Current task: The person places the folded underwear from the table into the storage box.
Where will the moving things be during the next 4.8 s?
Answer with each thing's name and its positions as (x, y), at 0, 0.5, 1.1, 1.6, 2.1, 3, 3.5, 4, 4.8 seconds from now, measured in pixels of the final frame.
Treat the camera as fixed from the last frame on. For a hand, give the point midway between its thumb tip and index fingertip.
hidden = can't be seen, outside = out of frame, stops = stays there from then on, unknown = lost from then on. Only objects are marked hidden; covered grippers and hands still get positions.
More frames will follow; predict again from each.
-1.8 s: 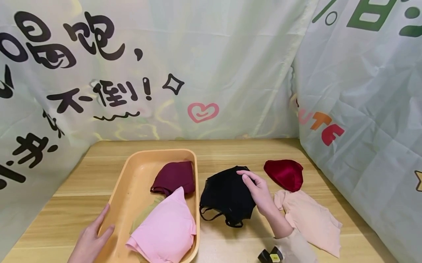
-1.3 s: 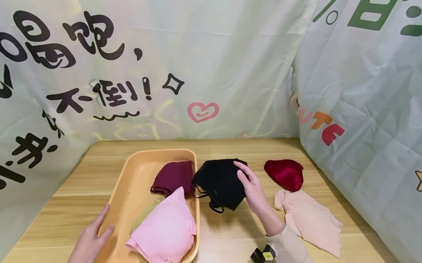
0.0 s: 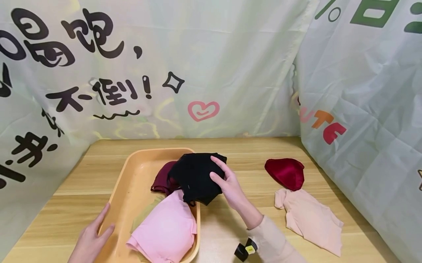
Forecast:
folded black bra: (198, 177) (193, 176) (187, 178) (183, 175) (178, 172) (172, 176) stops
right hand: (213, 166) (208, 166) (202, 170) (196, 166) (189, 166) (185, 174) (188, 176) (193, 181) (204, 187)

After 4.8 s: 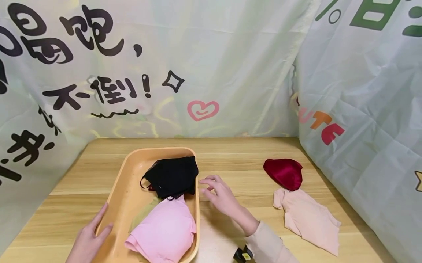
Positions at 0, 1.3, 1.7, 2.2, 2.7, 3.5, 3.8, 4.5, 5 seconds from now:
folded beige bra: (310, 218) (310, 218) (310, 218) (310, 218) (310, 218) (310, 218) (310, 218) (309, 221) (302, 223)
right hand: (204, 187) (247, 190) (262, 192) (277, 194) (292, 192) (300, 198) unknown

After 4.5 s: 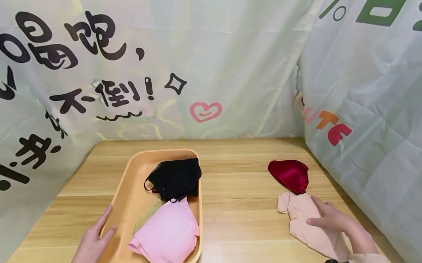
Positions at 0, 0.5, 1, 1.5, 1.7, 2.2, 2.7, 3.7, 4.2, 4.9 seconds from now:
folded beige bra: (315, 224) (308, 227) (297, 217) (292, 207) (292, 201) (282, 195) (265, 193) (236, 191) (215, 197) (201, 207)
right hand: (315, 209) (307, 206) (299, 201) (305, 189) (306, 185) (297, 183) (280, 182) (249, 180) (229, 185) (213, 192)

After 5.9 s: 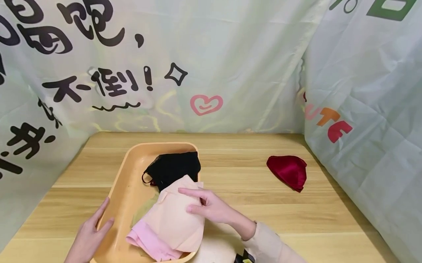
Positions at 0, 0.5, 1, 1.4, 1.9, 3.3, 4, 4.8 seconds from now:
folded beige bra: (177, 216) (168, 223) stops
right hand: (185, 201) (173, 213) (171, 221) (172, 221) (178, 215) (220, 183) (242, 173) (266, 163)

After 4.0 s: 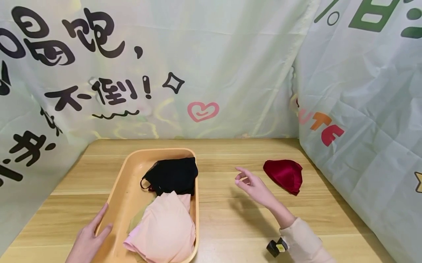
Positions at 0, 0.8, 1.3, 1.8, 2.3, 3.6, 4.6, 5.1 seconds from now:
folded red satin bra: (284, 175) (284, 175) (284, 175) (284, 175) (284, 175) (283, 174) (279, 169) (276, 167)
right hand: (239, 176) (261, 166) (276, 161) (289, 162) (298, 165) (298, 168) unknown

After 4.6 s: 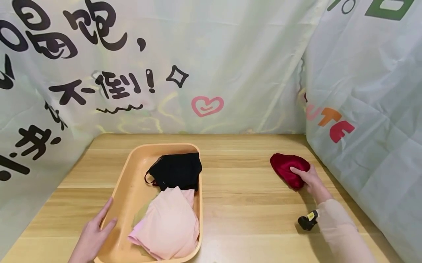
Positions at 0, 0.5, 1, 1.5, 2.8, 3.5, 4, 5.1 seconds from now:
folded red satin bra: (285, 166) (282, 164) (270, 159) (258, 160) (227, 158) (213, 156) (196, 156) (183, 161)

